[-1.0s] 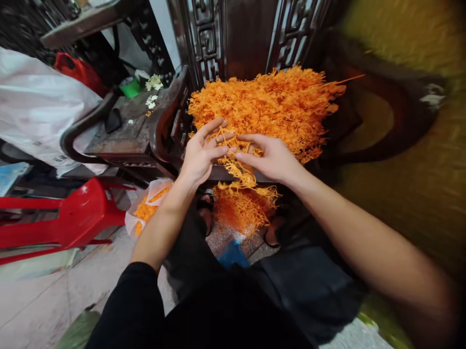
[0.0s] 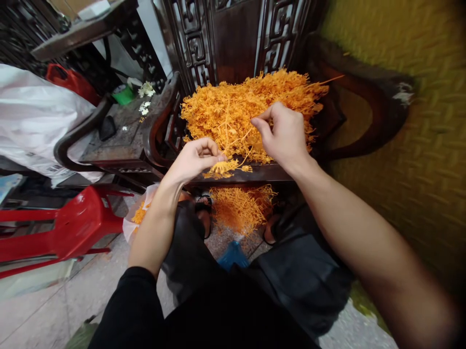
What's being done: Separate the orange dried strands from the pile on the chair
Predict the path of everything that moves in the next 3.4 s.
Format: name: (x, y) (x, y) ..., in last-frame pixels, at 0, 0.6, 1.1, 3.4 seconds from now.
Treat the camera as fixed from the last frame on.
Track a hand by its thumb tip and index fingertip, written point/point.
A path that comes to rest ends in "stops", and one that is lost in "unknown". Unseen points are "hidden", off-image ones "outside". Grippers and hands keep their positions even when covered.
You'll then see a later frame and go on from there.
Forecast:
left hand: (227, 163)/(217, 154) (220, 153)/(215, 143) (213, 155)/(209, 144) unknown
right hand: (248, 117)/(252, 121) (231, 134)/(230, 130) (266, 97)/(258, 115) (221, 161)/(221, 161)

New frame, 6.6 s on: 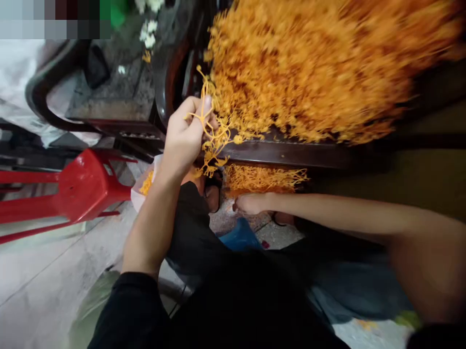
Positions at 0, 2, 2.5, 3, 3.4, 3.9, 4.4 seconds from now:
branched orange sprig: (211, 131) (270, 143) (311, 149) (297, 145) (307, 146) (304, 147) (263, 133)
handful of small orange tufts: hidden hidden hidden (394, 124) (395, 121) (396, 117) (433, 126)
left hand: (210, 91)/(212, 125) (309, 159)/(294, 158) (350, 102)/(335, 97) (324, 104)/(316, 112) (328, 131)/(319, 144) (319, 127)/(311, 141) (273, 53)/(271, 66)
right hand: (239, 212)/(242, 209) (295, 140)/(288, 142) (359, 114)/(337, 132) (323, 135)/(332, 94) (344, 110)/(343, 118) (339, 126)/(341, 124) (418, 102)/(382, 102)

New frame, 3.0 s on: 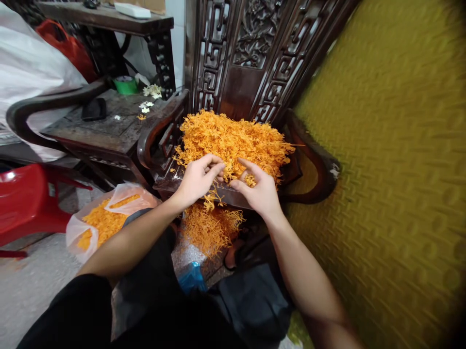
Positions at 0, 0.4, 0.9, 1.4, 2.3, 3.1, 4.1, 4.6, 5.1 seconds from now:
branched orange sprig: (217, 184) (223, 186) (222, 186) (201, 175) (230, 184) (220, 186) stops
handful of small orange tufts: (249, 180) (250, 179) (252, 178) (264, 185) (263, 189) (275, 183) (294, 170) (248, 184) (264, 179)
left hand: (224, 167)/(224, 170) (230, 180)/(228, 186) (227, 177)/(225, 184) (205, 142)/(203, 146) (232, 196)/(229, 185) (226, 163)/(214, 171) (234, 183)/(210, 168) (238, 181)/(215, 171) (231, 172)/(210, 166)
right hand: (224, 180)/(232, 164) (234, 171)/(236, 175) (233, 178)/(237, 178) (255, 174)/(252, 172) (249, 176)/(247, 183) (264, 165)/(249, 171) (276, 156)/(266, 165) (232, 181)/(228, 174) (251, 173)/(248, 171)

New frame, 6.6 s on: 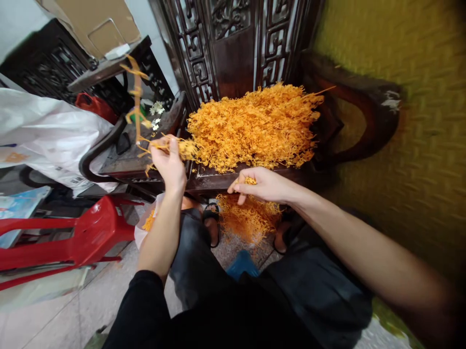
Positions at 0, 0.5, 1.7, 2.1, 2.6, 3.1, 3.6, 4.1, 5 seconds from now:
branched orange sprig: (164, 145) (187, 143) (176, 138) (192, 149) (232, 172) (239, 172) (232, 157) (235, 176) (227, 164)
handful of small orange tufts: (249, 181) (246, 180) (242, 175) (258, 175) (250, 166) (261, 155) (281, 145) (277, 145) (269, 162)
left hand: (175, 133)/(170, 144) (201, 136)/(194, 143) (189, 132)/(180, 151) (192, 141)/(187, 144) (227, 153)/(211, 156) (245, 158)/(234, 161) (231, 149)/(225, 155) (245, 160)/(237, 164) (229, 145)/(227, 153)
right hand: (230, 188)/(241, 190) (224, 170)/(234, 182) (227, 169)/(236, 180) (243, 169)/(239, 165) (229, 177)/(233, 171) (238, 148)/(249, 160) (258, 138)/(268, 145) (264, 139)/(269, 143) (248, 161)/(250, 157)

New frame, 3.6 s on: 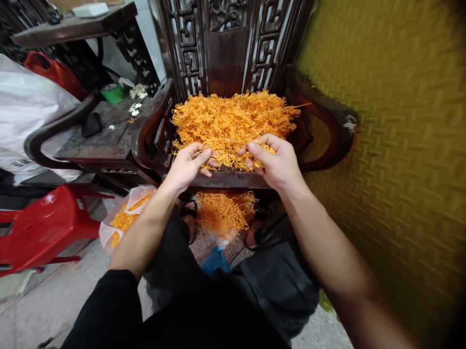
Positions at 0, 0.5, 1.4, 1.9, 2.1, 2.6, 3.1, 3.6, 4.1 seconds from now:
branched orange sprig: (218, 157) (220, 176) (212, 163) (224, 168) (223, 168) (216, 166) (216, 169) (172, 139) (179, 146)
handful of small orange tufts: (265, 150) (262, 150) (253, 166) (248, 161) (246, 162) (272, 157) (241, 168) (247, 176) (229, 169)
left hand: (218, 148)/(211, 154) (231, 161)/(222, 164) (216, 144)/(213, 152) (234, 163)/(221, 162) (236, 174)/(219, 170) (218, 164)/(205, 164) (223, 164)/(210, 164) (188, 133)/(178, 142) (197, 138)/(187, 147)
right hand: (246, 141)/(253, 149) (252, 142)/(254, 147) (234, 163)/(235, 159) (226, 157)/(233, 163) (225, 158)/(231, 165) (263, 134)/(272, 144) (223, 173)/(225, 168) (226, 181)/(231, 185) (209, 169)/(219, 177)

